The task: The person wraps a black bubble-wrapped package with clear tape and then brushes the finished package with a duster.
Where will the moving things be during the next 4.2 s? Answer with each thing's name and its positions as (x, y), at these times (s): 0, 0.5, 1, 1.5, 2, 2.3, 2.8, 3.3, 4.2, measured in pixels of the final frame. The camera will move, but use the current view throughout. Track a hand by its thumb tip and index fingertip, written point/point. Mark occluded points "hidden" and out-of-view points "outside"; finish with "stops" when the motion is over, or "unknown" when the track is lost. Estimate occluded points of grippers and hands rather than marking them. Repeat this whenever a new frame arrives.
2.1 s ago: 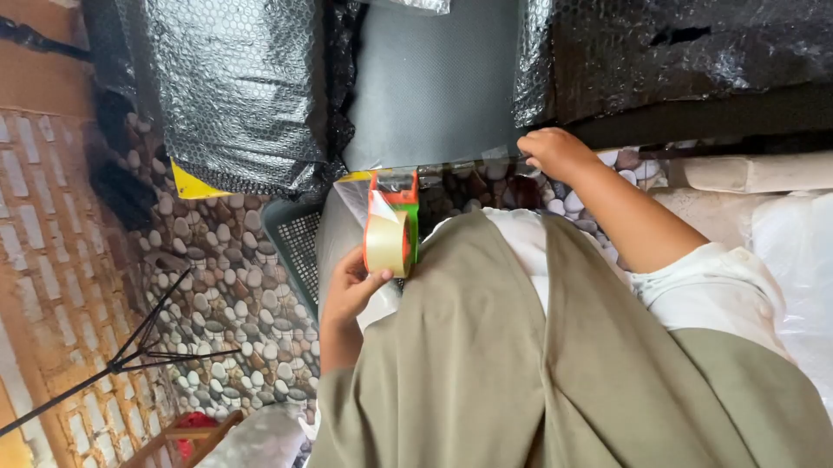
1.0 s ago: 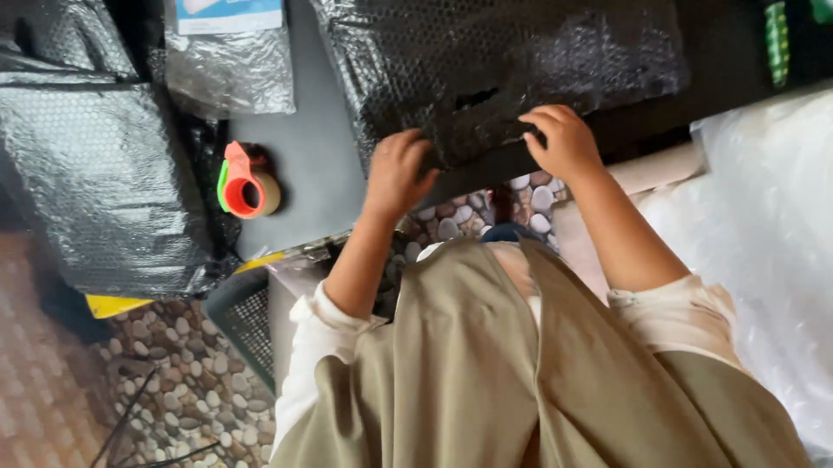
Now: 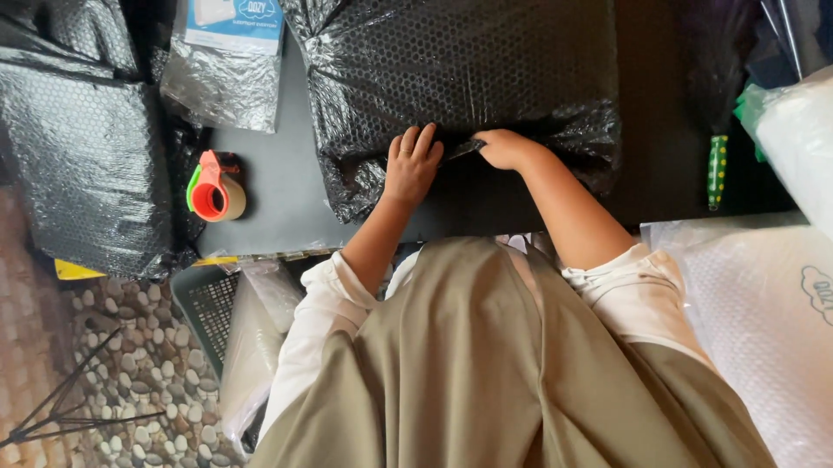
black bubble-wrapped package: (458, 78) (451, 60) (447, 55) (455, 57) (457, 58) (423, 70) (384, 80) (406, 99) (451, 64)
strip of clear tape: hidden hidden (212, 256) (212, 256) (212, 256) (212, 256) (206, 266) (192, 269) (457, 130)
left hand: (437, 151)/(439, 146) (420, 145)/(428, 131) (426, 110)/(421, 114) (429, 109)/(422, 111) (287, 197)/(283, 187) (241, 291)/(240, 289) (216, 266)/(199, 256) (198, 271)/(196, 280) (459, 129)/(456, 128)
right hand: (481, 148)/(472, 139) (492, 131)/(492, 124) (473, 106)/(498, 87) (446, 170)/(437, 121) (440, 148)/(430, 107) (436, 145)/(428, 105) (454, 143)/(444, 104) (466, 137)/(451, 101) (484, 120)/(446, 89)

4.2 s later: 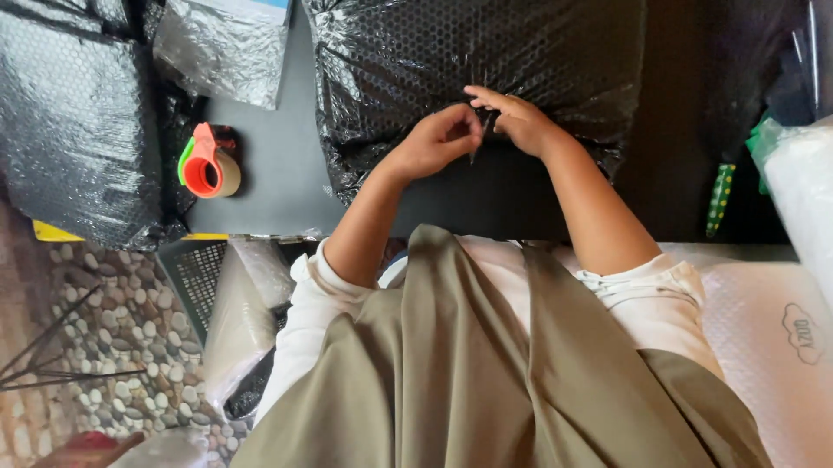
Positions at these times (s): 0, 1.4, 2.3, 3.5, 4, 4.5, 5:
black bubble-wrapped package: (476, 68) (476, 52) (475, 47) (474, 63) (473, 65) (477, 57) (476, 55)
strip of clear tape: (476, 140) (470, 107) (457, 108) (467, 119) stops
left hand: (479, 138)/(475, 138) (464, 121)/(460, 93) (449, 141)/(448, 92) (377, 181)/(363, 144) (382, 173)/(382, 154) (381, 161)/(375, 155) (370, 130)/(359, 128)
right hand: (503, 127)/(467, 90) (480, 115)/(487, 117) (479, 120)/(470, 86) (379, 185)/(390, 157) (391, 178)/(393, 180) (382, 143)/(376, 140) (383, 124)/(376, 118)

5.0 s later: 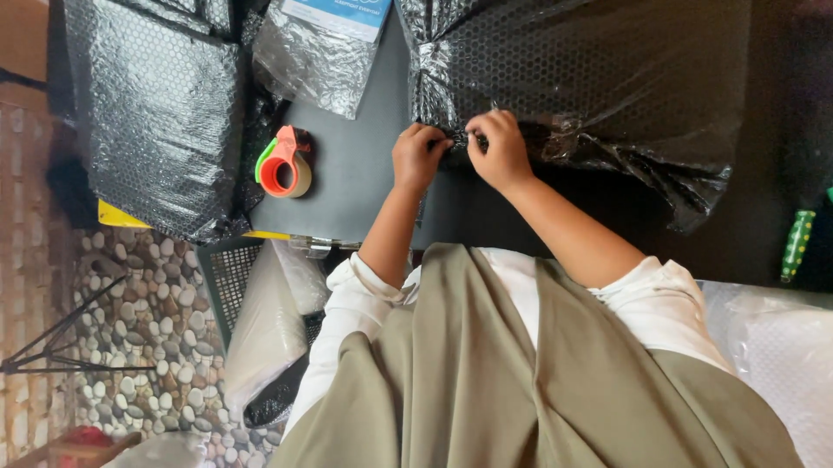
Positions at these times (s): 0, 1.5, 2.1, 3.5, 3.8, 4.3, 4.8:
black bubble-wrapped package: (575, 78) (489, 111) (561, 107) (574, 74) (576, 78) (567, 88) (559, 64)
strip of clear tape: (301, 243) (291, 254) (406, 203) (448, 139) (447, 128) (435, 116) (419, 102)
left hand: (452, 141)/(442, 139) (290, 260)/(290, 262) (408, 191)/(406, 193) (451, 154)/(449, 131) (447, 157)/(448, 120) (433, 156)/(428, 104) (568, 206)/(624, 184)
right hand: (472, 136)/(468, 130) (448, 184)/(447, 141) (473, 167)/(454, 130) (460, 153)/(456, 143) (464, 157)/(455, 134) (550, 194)/(550, 181) (644, 225)/(677, 217)

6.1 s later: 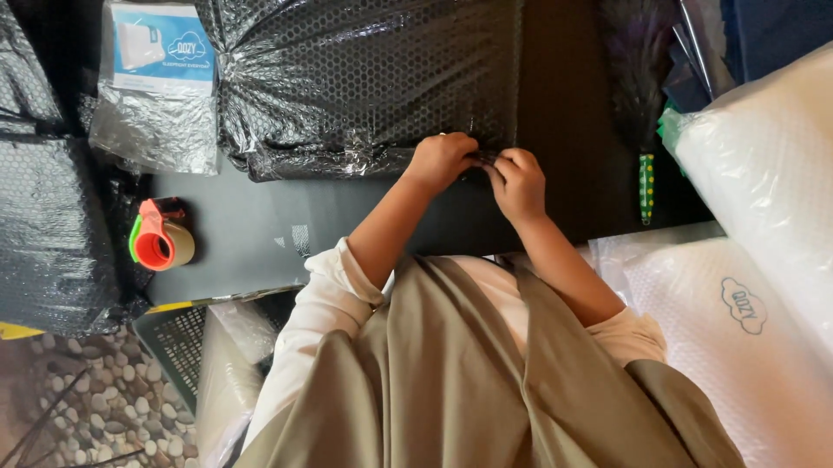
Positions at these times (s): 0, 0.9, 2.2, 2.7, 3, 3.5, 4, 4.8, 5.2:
black bubble-wrapped package: (367, 78) (402, 95) (420, 114) (364, 90) (366, 68) (369, 70) (371, 61) (425, 66) (397, 99)
strip of clear tape: hidden hidden (248, 299) (478, 168) (474, 154) (477, 159) (484, 143) hidden hidden
left hand: (473, 160)/(475, 149) (254, 273)/(249, 267) (247, 292)/(243, 291) (471, 168)/(470, 168) (466, 165)/(477, 141) (470, 163)/(477, 153) (467, 168)/(476, 142) (386, 173)/(365, 173) (262, 163)/(223, 152)
right hand: (486, 163)/(494, 168) (493, 139)/(517, 124) (495, 147)/(515, 137) (479, 154)/(506, 144) (476, 157)/(500, 147) (483, 155)/(500, 147) (501, 141)/(507, 143) (549, 79)/(594, 96) (347, 311)/(334, 303)

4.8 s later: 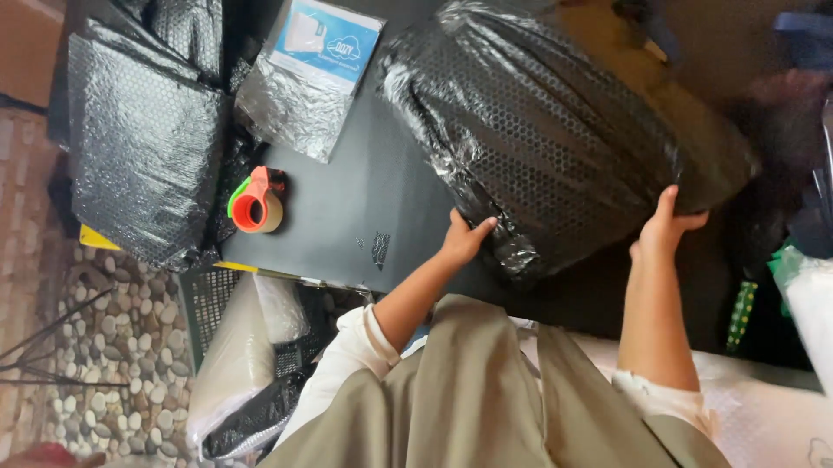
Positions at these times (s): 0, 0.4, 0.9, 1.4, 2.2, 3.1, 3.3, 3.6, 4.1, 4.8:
black bubble-wrapped package: (560, 137) (537, 161) (533, 144) (535, 130) (536, 111) (535, 121) (530, 125) (525, 128) (527, 131) (535, 127)
left hand: (492, 220)/(465, 211) (391, 176)/(362, 156) (403, 191)/(382, 148) (513, 205)/(510, 201) (503, 184)/(503, 186) (510, 228)/(546, 200) (502, 232)/(536, 208) (510, 234)/(525, 203) (510, 237)/(510, 236) (515, 181)/(510, 183)
right hand: (676, 186)/(710, 214) (420, 337)/(408, 324) (526, 295)/(552, 263) (536, 270)/(533, 263) (580, 128)/(583, 128) (571, 214)/(582, 204) (546, 221)/(562, 211) (535, 260)/(530, 241) (545, 250)/(564, 208) (569, 211)/(571, 209)

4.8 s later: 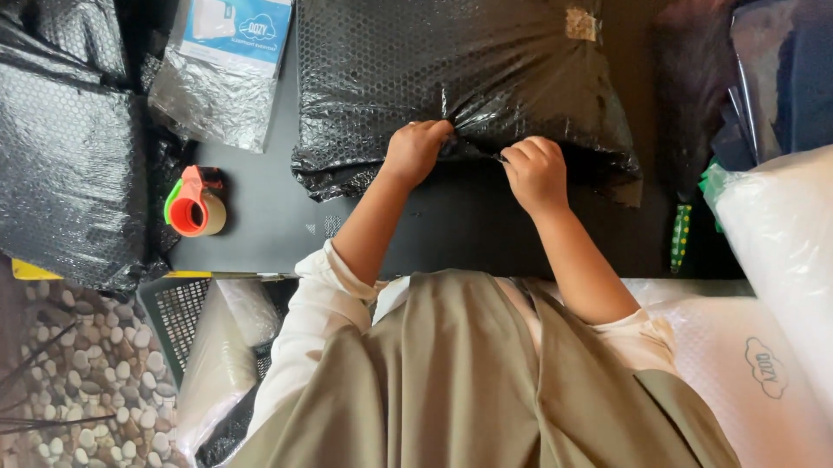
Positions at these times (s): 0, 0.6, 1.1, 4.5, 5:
left hand: (447, 135)/(442, 137) (451, 161)/(445, 149) (445, 128)/(440, 125) (275, 296)/(276, 294) (268, 304)/(270, 303)
right hand: (504, 157)/(504, 154) (481, 137)/(490, 140) (456, 151)/(451, 138) unknown

